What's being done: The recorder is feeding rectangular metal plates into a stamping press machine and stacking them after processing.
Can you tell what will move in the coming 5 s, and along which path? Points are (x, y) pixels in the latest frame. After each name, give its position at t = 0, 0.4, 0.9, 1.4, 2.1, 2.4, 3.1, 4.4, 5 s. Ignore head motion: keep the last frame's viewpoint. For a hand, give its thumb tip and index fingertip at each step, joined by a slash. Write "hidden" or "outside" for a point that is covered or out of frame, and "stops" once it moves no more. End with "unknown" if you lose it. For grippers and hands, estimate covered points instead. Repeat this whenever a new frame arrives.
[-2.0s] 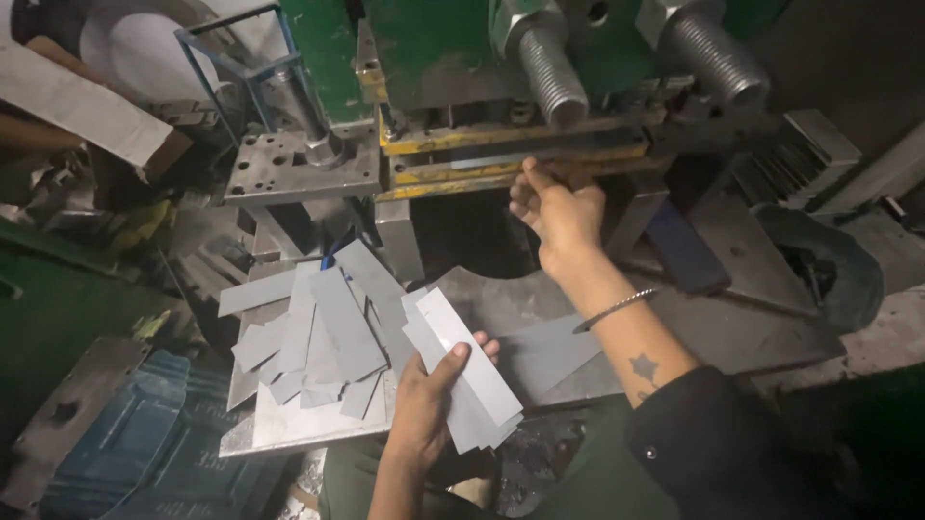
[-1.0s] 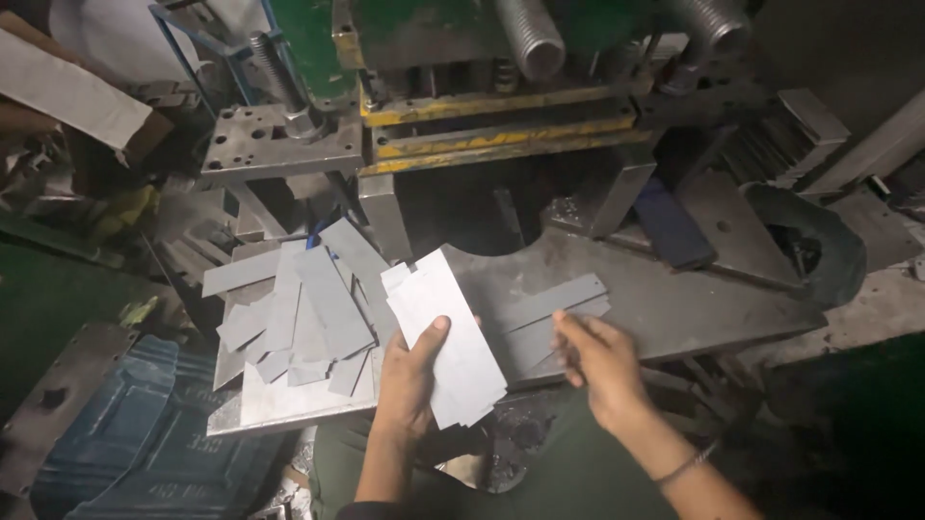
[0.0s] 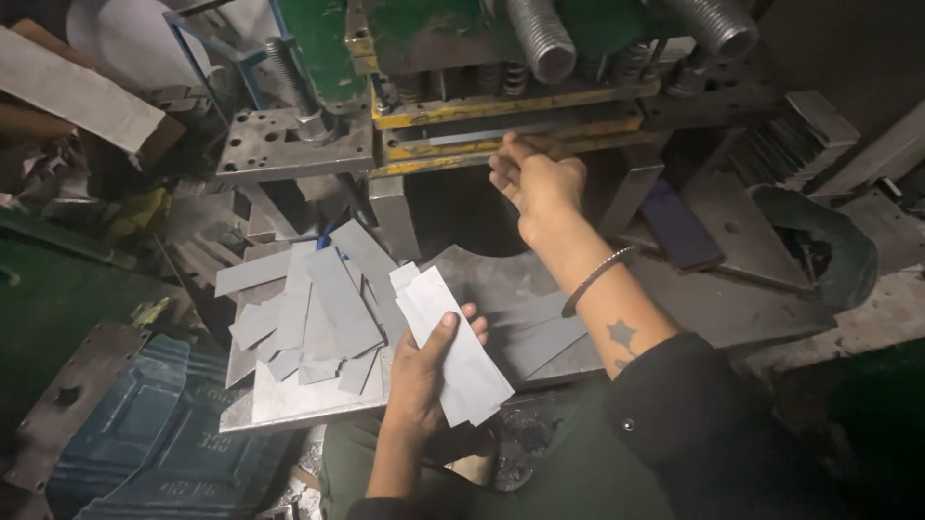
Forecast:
bunch of gray metal plates: (451, 344) (461, 350) (456, 347) (456, 340) (461, 301) (466, 300) (459, 298) (460, 295) (450, 301)
gray rectangular metal plate: (502, 133) (515, 135) (535, 225) (553, 311) hidden hidden hidden hidden hidden
gray rectangular metal plate: hidden hidden hidden hidden (550, 276) (544, 205) (511, 131) (548, 199) (543, 258)
left hand: (450, 320)/(455, 310) (443, 327)/(451, 317) (458, 340)/(450, 313) (467, 333)/(449, 321) (467, 284)/(457, 273) (465, 293)/(458, 276) (459, 303)/(453, 274) (471, 299)/(450, 270) (479, 300)/(459, 273)
right hand: (514, 143)/(513, 140) (526, 140)/(527, 143) (528, 141)/(529, 143) (534, 311)/(530, 327) (553, 286)/(571, 285) (541, 220)/(564, 225) (518, 130)/(524, 150) (552, 204)/(559, 215) (499, 266)/(497, 260)

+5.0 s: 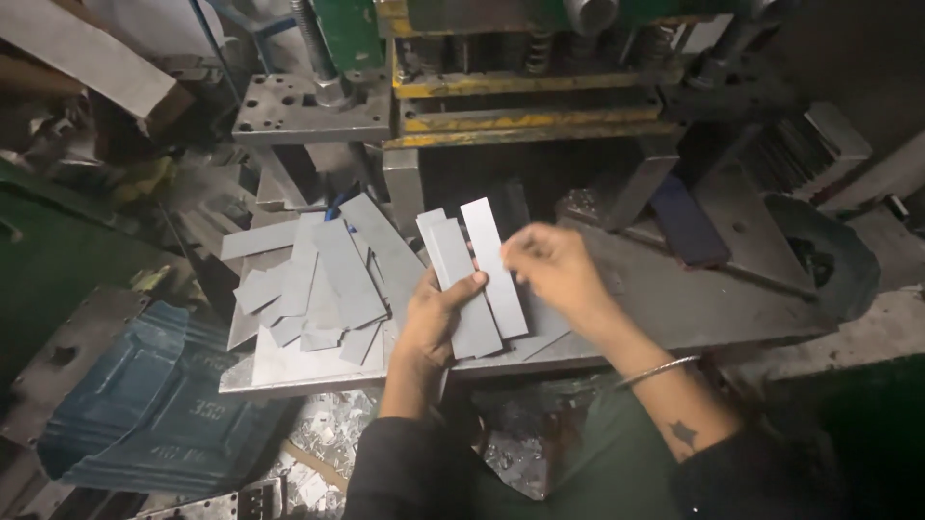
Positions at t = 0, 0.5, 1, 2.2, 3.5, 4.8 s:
gray rectangular metal plate: (553, 247) (546, 291) (546, 291) (546, 291) hidden hidden
gray rectangular metal plate: (493, 269) (545, 161) (531, 115) (543, 129) (556, 290) (556, 290)
left hand: (488, 283)/(468, 256) (471, 270)/(459, 248) (453, 256)/(460, 249) (466, 273)/(463, 257) (461, 259)/(457, 255) (465, 269)/(460, 253)
right hand: (509, 252)/(507, 245) (542, 174)/(553, 178) (535, 116)/(535, 131) (554, 138)/(549, 143) (541, 126)/(544, 131) (557, 118)/(562, 119)

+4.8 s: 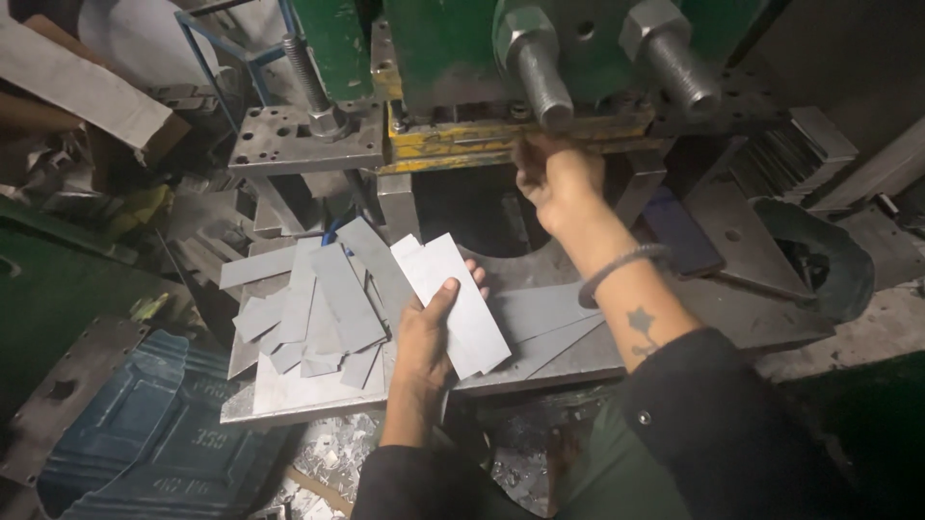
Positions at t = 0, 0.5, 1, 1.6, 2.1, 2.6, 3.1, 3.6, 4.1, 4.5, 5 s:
gray rectangular metal plate: hidden hidden (489, 267) (512, 132) (516, 136) (532, 160) (538, 295) stops
gray rectangular metal plate: hidden hidden hidden hidden hidden hidden (469, 305) (514, 137) (518, 130) (521, 132) (548, 192)
left hand: (455, 285)/(450, 268) (455, 283)/(447, 283) (446, 273)/(453, 278) (433, 269)/(445, 270) (452, 308)/(448, 271) (450, 286)/(442, 273) (464, 287)/(448, 285) (444, 270)/(447, 275) (435, 271)/(448, 274) (456, 305)/(447, 275) (442, 283)/(435, 277)
right hand: (539, 131)/(544, 132) (562, 303)/(562, 321) (503, 261)/(505, 257) (526, 133)/(535, 152) (534, 129)/(543, 148) (546, 162)/(551, 170) (498, 299)/(497, 303) (527, 148)/(534, 147) (531, 129)/(533, 147) (532, 130)/(540, 140) (554, 199)/(558, 205)

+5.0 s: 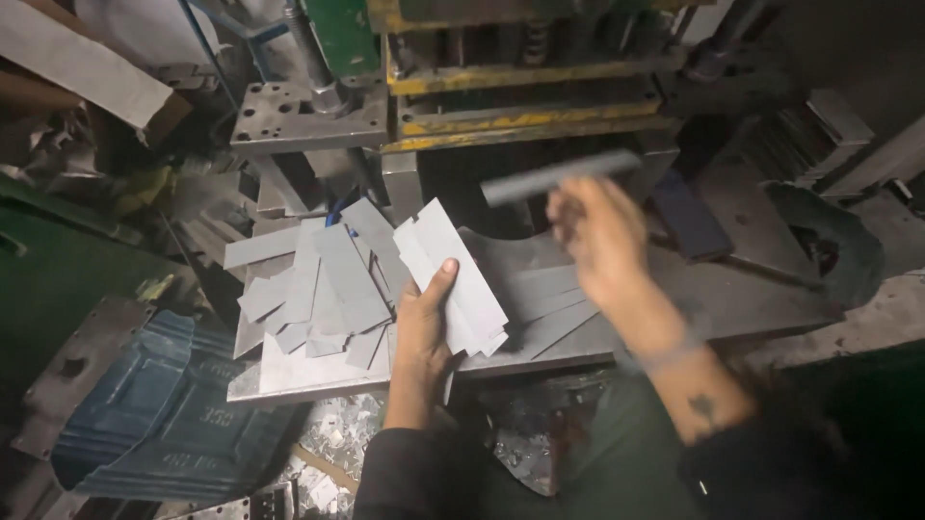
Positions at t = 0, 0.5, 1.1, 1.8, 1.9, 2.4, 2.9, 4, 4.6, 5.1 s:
bunch of gray metal plates: (449, 279) (453, 290) (450, 291) (454, 292) (453, 289) (435, 291) (445, 286) (447, 295) (443, 283) (442, 279)
gray rectangular metal plate: (561, 176) (547, 280) (547, 280) (547, 280) (547, 280) hidden hidden hidden hidden hidden
gray rectangular metal plate: hidden (488, 278) (512, 113) (525, 117) (527, 115) (561, 199) (544, 279) (544, 279) (544, 279) hidden
gray rectangular metal plate: hidden hidden hidden hidden hidden (441, 257) (475, 266) (526, 112) (530, 122) (545, 279)
left hand: (450, 269)/(443, 263) (482, 276)/(460, 267) (467, 263)/(458, 263) (451, 267)/(453, 259) (454, 275)/(454, 257) (436, 263)/(436, 254) (460, 267)/(453, 273) (440, 266)/(447, 256) (448, 276)/(440, 258) (473, 272)/(452, 274)
right hand: (566, 183)/(570, 190) (503, 275)/(501, 275) (522, 119)/(524, 122) (539, 113)/(547, 125) (539, 113)/(547, 122) (564, 206)/(566, 214) (483, 261)/(485, 258) (540, 109)/(545, 124) (546, 131)/(556, 134) (509, 283)/(510, 287)

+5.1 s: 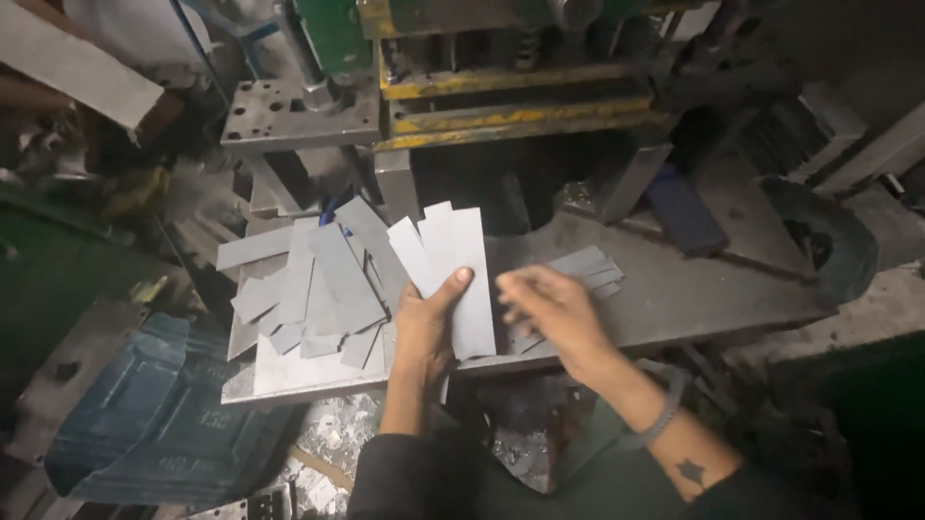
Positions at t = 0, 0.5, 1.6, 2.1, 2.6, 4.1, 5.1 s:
bunch of gray metal plates: (437, 277) (430, 278) (440, 299) (441, 274) (441, 291) (434, 292) (433, 294)
gray rectangular metal plate: (474, 282) (516, 111) (524, 109) (564, 244) hidden (534, 275) (534, 275)
gray rectangular metal plate: hidden hidden hidden hidden (475, 246) (522, 115) (517, 108)
left hand: (468, 270)/(447, 272) (442, 260)/(437, 257) (436, 278)/(441, 252) (445, 266)/(436, 261) (448, 262)/(446, 262) (437, 262)/(440, 260) (436, 261)/(439, 259)
right hand: (503, 281)/(505, 284) (535, 120)/(540, 115) (537, 107)/(544, 119) (573, 245)/(576, 254) (492, 246)/(491, 241) (540, 122)/(533, 121) (530, 109)/(534, 163)

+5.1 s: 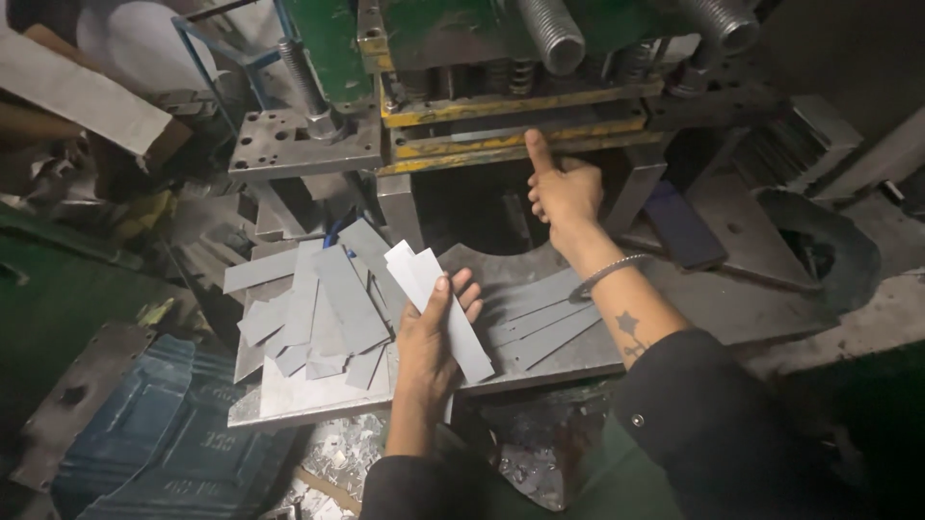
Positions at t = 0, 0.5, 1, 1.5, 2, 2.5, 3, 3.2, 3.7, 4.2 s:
bunch of gray metal plates: (438, 312) (437, 305) (437, 307) (435, 304) (456, 320) (465, 313) (450, 317) (453, 320) (455, 320) (447, 318)
gray rectangular metal plate: (517, 131) (517, 127) (517, 129) (520, 135) (554, 309) (557, 306) hidden hidden hidden hidden
gray rectangular metal plate: hidden hidden hidden hidden hidden hidden (527, 215) (533, 151) (515, 138) (519, 135)
left hand: (441, 280)/(443, 277) (442, 277)/(443, 276) (440, 275)/(441, 273) (436, 273)/(436, 272) (444, 293)/(442, 272) (466, 300)/(458, 293) (465, 298)/(460, 291) (465, 301)/(461, 294) (467, 300)/(462, 294) (448, 302)/(455, 289)
right hand: (531, 132)/(535, 184) (533, 132)/(537, 186) (534, 119)/(529, 133) (530, 137)/(529, 142) (555, 317)/(554, 328) (555, 294)/(548, 318) (541, 215)/(538, 217) (544, 164)/(547, 165) (526, 142)/(536, 155) (531, 141)/(541, 160)

